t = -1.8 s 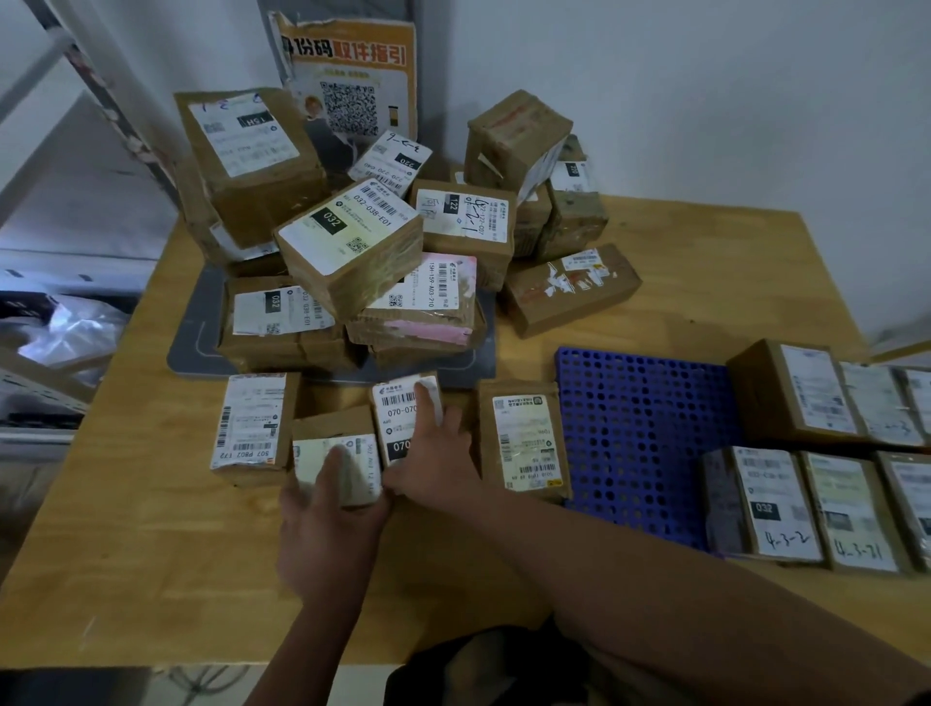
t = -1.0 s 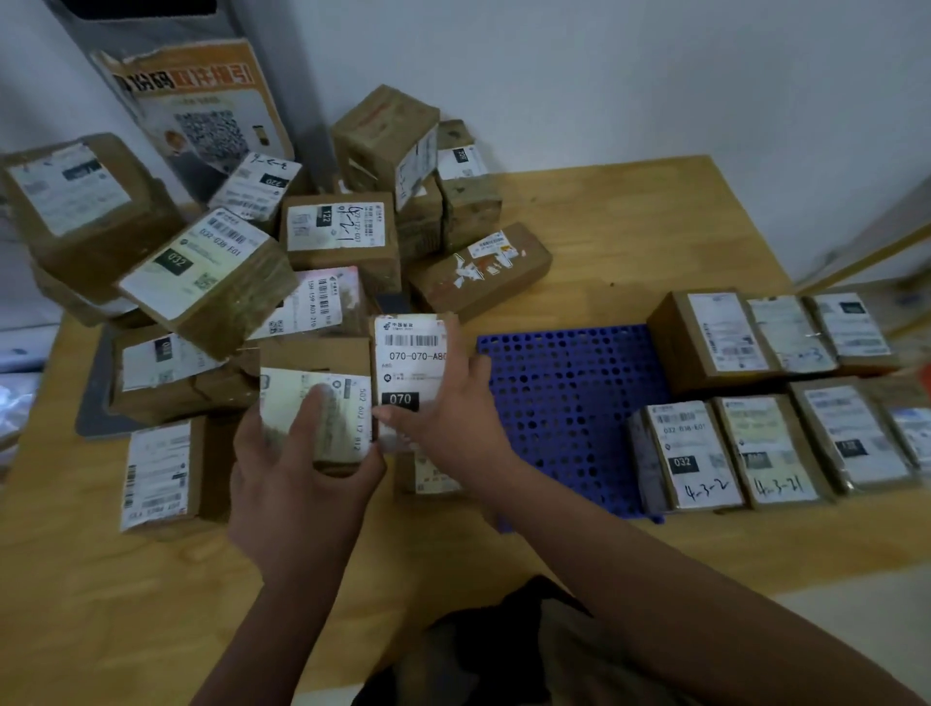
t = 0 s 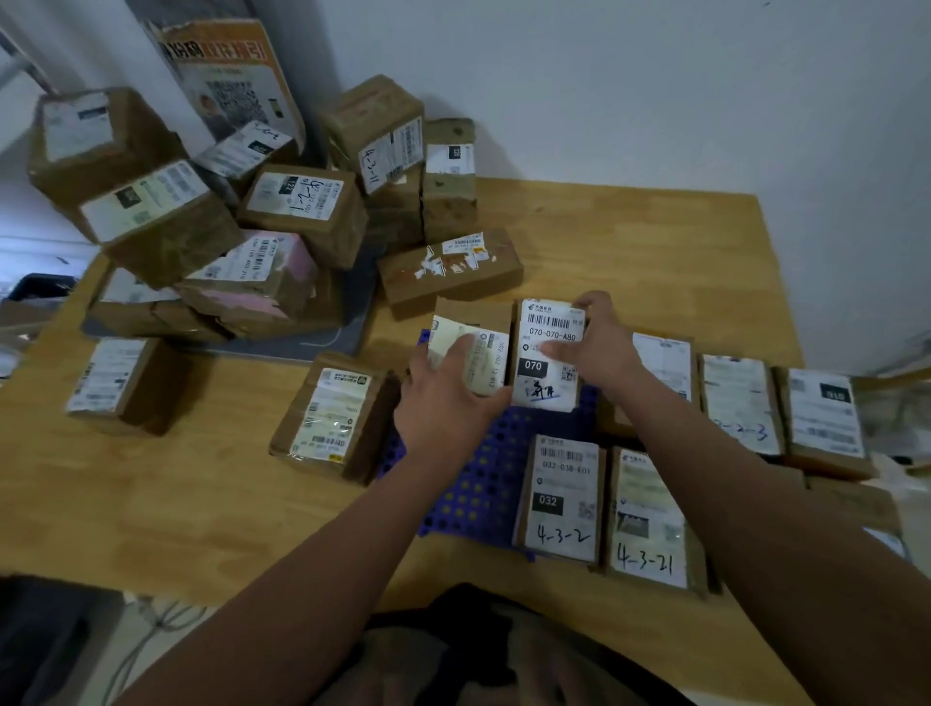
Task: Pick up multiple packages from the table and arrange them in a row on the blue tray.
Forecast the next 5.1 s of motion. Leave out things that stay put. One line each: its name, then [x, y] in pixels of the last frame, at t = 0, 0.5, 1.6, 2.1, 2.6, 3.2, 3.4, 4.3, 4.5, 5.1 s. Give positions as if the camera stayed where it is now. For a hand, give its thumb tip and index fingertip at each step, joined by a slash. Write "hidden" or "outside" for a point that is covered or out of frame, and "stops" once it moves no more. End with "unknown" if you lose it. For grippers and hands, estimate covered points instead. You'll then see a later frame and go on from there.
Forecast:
small box with pale yellow label: [470, 346] [491, 375] [511, 364] [505, 372] stops
narrow box with white 070 label: [548, 355] [559, 376] [577, 384] stops
wide box with yellow-marked label: [335, 416] [335, 416] [335, 416] [333, 406] [327, 411] [322, 424] [373, 442] [438, 474] stops
left hand: [511, 386]/[465, 334] [527, 408]/[485, 362] [528, 394]/[471, 344] [362, 424]/[342, 403] [335, 466]/[298, 404] [280, 426]/[267, 394] [327, 439]/[319, 399] [408, 477]/[403, 439] [409, 476]/[406, 442] [407, 471]/[401, 449]
right hand: [539, 346]/[574, 308] [550, 370]/[578, 345] [550, 404]/[550, 326] [455, 367]/[451, 310] [348, 398]/[368, 363] [336, 417]/[380, 408] [386, 432]/[443, 420] [497, 476]/[525, 438] [511, 482]/[561, 451] [537, 469]/[580, 429]

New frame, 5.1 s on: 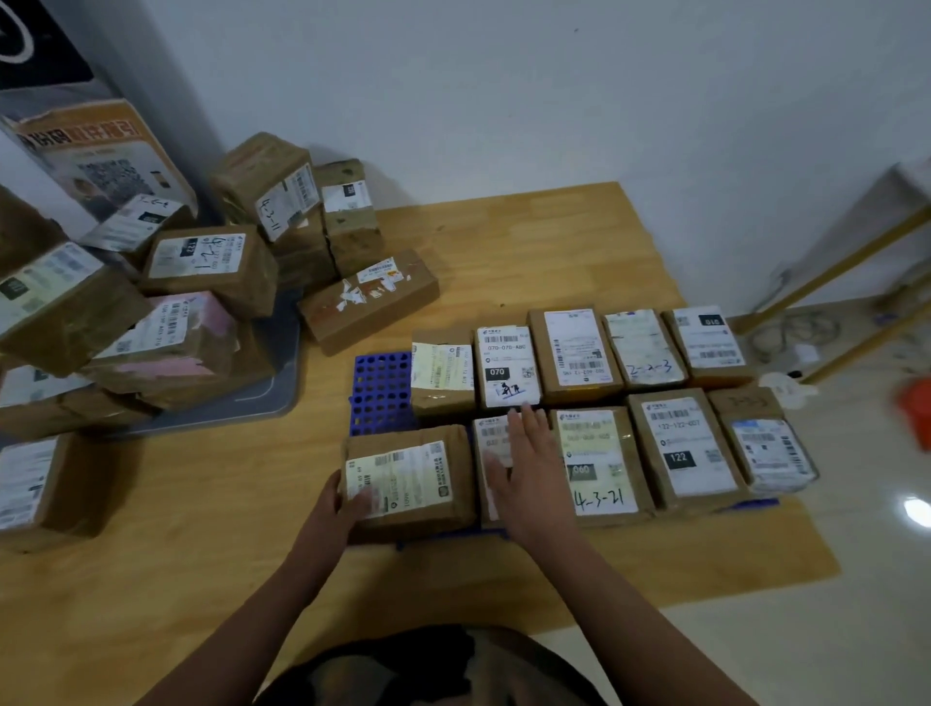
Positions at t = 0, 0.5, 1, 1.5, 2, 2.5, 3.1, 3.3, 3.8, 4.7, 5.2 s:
small box with white barcode label: [41, 489] [41, 489] [41, 489] [41, 489] [41, 489] [41, 489] [41, 489] [41, 489] [41, 489] [83, 479] [153, 492]
left hand: [371, 487]/[361, 470] [350, 445]/[339, 445] [370, 445]/[331, 429] [409, 446]/[366, 409] [421, 445]/[372, 402] [431, 456]/[390, 415] [401, 431]/[376, 407] [382, 429]/[359, 404] [196, 463]/[173, 434] [11, 499]/outside [80, 516]/[72, 494]
right hand: [487, 444]/[517, 401] [700, 401]/[717, 390] [745, 382]/[769, 384] [718, 407]/[745, 404] [723, 403]/[754, 391] [725, 399]/[756, 384] [627, 392]/[653, 362] [547, 402]/[569, 364] [299, 439]/[317, 393] outside/[15, 461] [83, 482]/[133, 447]

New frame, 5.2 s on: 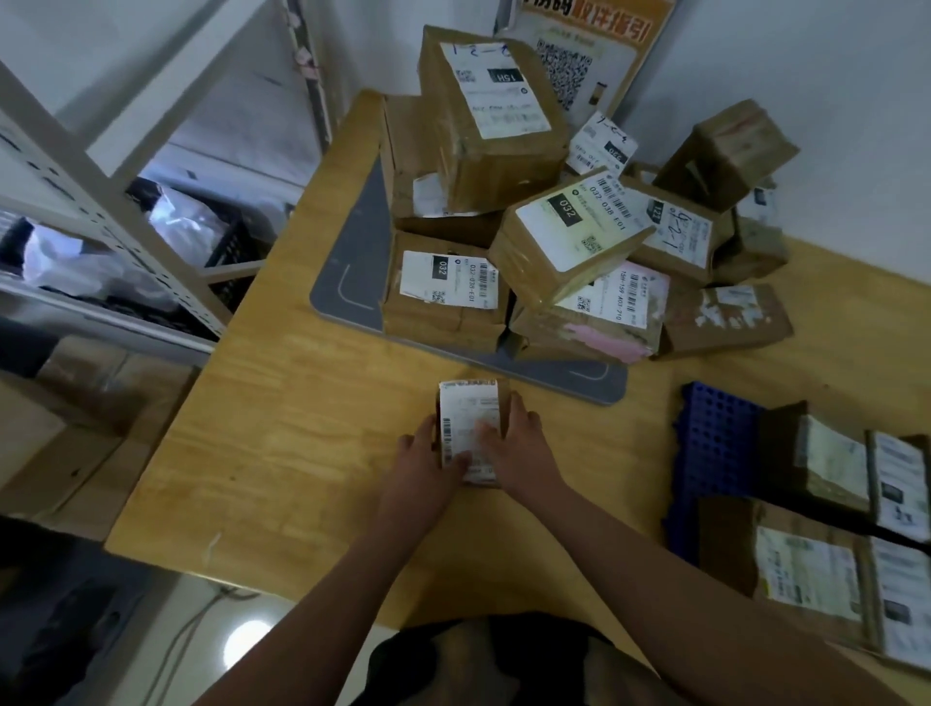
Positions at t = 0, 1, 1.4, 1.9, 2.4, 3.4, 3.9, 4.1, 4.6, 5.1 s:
small box with white barcode label: [471, 429] [719, 410] [720, 435] [726, 431] [729, 434] [765, 434] stops
left hand: [465, 450]/[436, 412] [725, 416]/[724, 408] [733, 443]/[731, 430] [757, 442]/[740, 420] [767, 467]/[732, 429] [680, 382]/[659, 332] [519, 345]/[511, 290] [477, 314]/[467, 258] [449, 159]/[437, 130] [477, 93]/[464, 78]
right hand: [480, 419]/[507, 394] [792, 415]/[774, 402] [825, 443]/[811, 440] [836, 474]/[835, 427] [837, 482]/[835, 434] [781, 442]/[785, 389] [611, 358]/[631, 299] [586, 325]/[603, 263] [528, 179]/[548, 108] [501, 96]/[526, 72]

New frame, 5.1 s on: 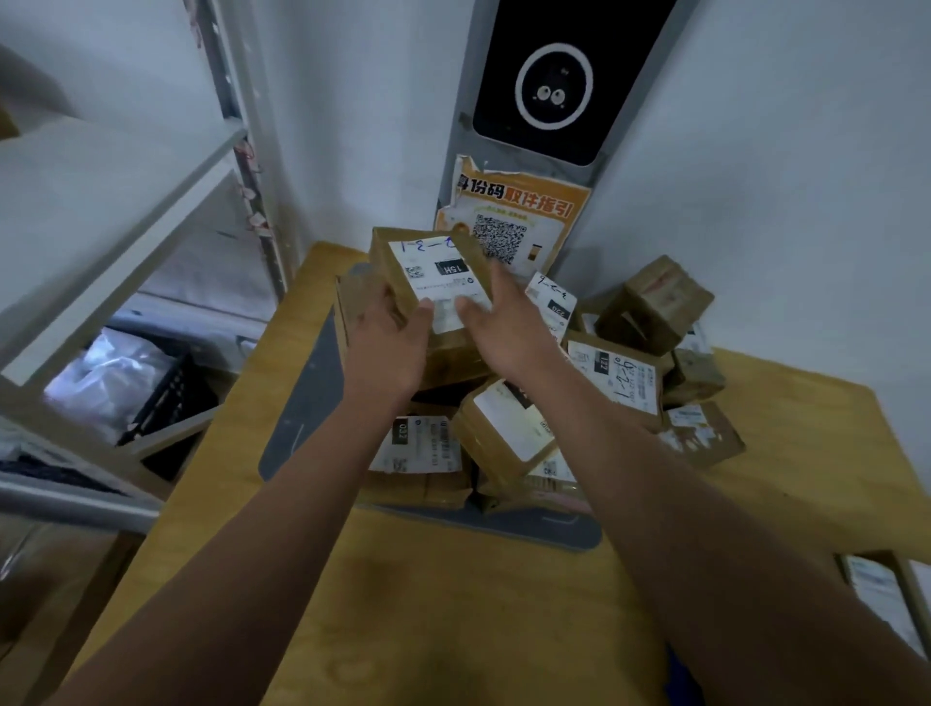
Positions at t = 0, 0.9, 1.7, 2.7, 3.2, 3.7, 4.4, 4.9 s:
large box with 15H label marked 2-3-1: [433, 294] [632, 338] [828, 566] [812, 585] [823, 591] [850, 603] [843, 597] [843, 597]
left hand: [427, 296]/[415, 279] [651, 405]/[648, 346] [817, 578]/[790, 571] [825, 601]/[779, 585] [802, 592]/[791, 586] [844, 611]/[855, 597] [836, 606]/[797, 564] [578, 530]/[548, 489]
right hand: [451, 294]/[472, 266] [719, 366]/[744, 316] outside [897, 596]/[858, 570] outside/[898, 562] [926, 603]/[914, 556] [922, 622]/[888, 586] [706, 524]/[692, 483]

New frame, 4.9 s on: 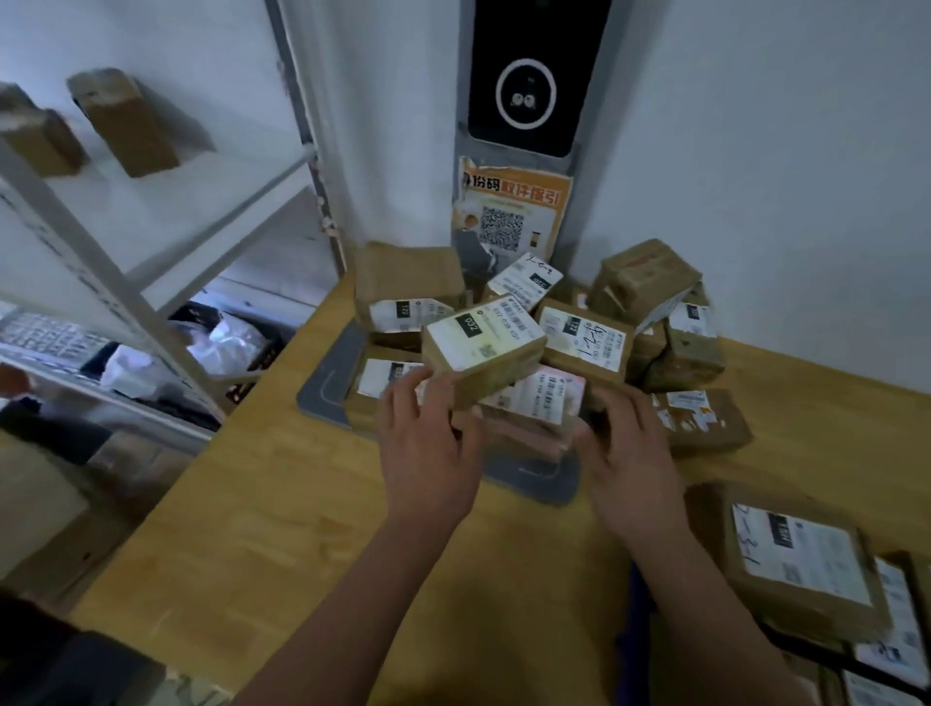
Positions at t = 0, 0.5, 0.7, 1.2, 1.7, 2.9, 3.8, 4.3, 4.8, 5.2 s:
taped box with yellow 032 label: [484, 346] [477, 338] [479, 342] [567, 393] [833, 537] outside [930, 606] outside stops
left hand: [466, 405]/[452, 377] [451, 336]/[421, 310] [455, 343]/[425, 315] [531, 388]/[518, 355] [805, 528]/[780, 460] outside outside/[900, 550] outside/[901, 545] outside/[890, 534] [771, 562]/[733, 501]
right hand: [580, 418]/[587, 395] [505, 317]/[531, 298] [503, 317]/[524, 306] [598, 374]/[630, 364] [881, 524]/[920, 515] outside outside outside outside [883, 572]/[870, 524]

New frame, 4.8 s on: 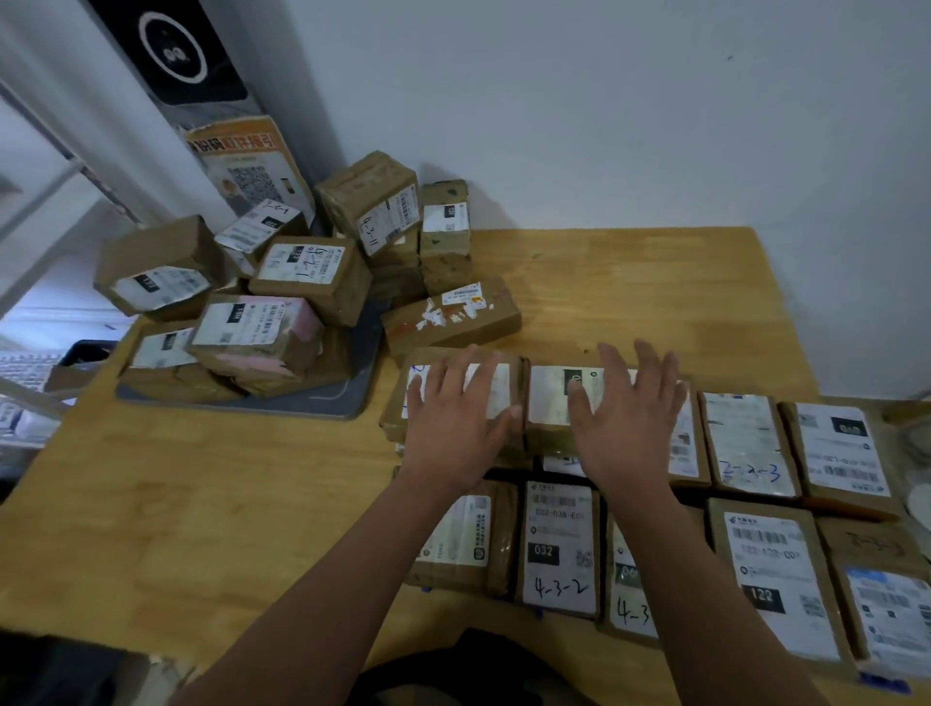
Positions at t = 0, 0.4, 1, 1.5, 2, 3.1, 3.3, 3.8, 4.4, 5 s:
plain-topped box with side label: [160, 265] [160, 265] [160, 265] [160, 265] [160, 255] [166, 356] [236, 450] [434, 529] [438, 505] [433, 509]
left hand: [515, 400]/[491, 350] [361, 399]/[344, 359] [179, 407]/[158, 371] [130, 316]/[107, 291] [137, 290]/[90, 257] [124, 427]/[71, 364] [160, 539]/[146, 462] [381, 596]/[352, 507] [391, 563]/[368, 486] [398, 557]/[368, 481]
right hand: [579, 380]/[603, 348] [438, 379]/[459, 345] [247, 364]/[264, 328] [178, 305]/[192, 269] [161, 252]/[197, 231] [151, 408]/[194, 335] [231, 521]/[265, 437] [443, 599]/[486, 531] [452, 569]/[480, 509] [451, 573]/[503, 500]

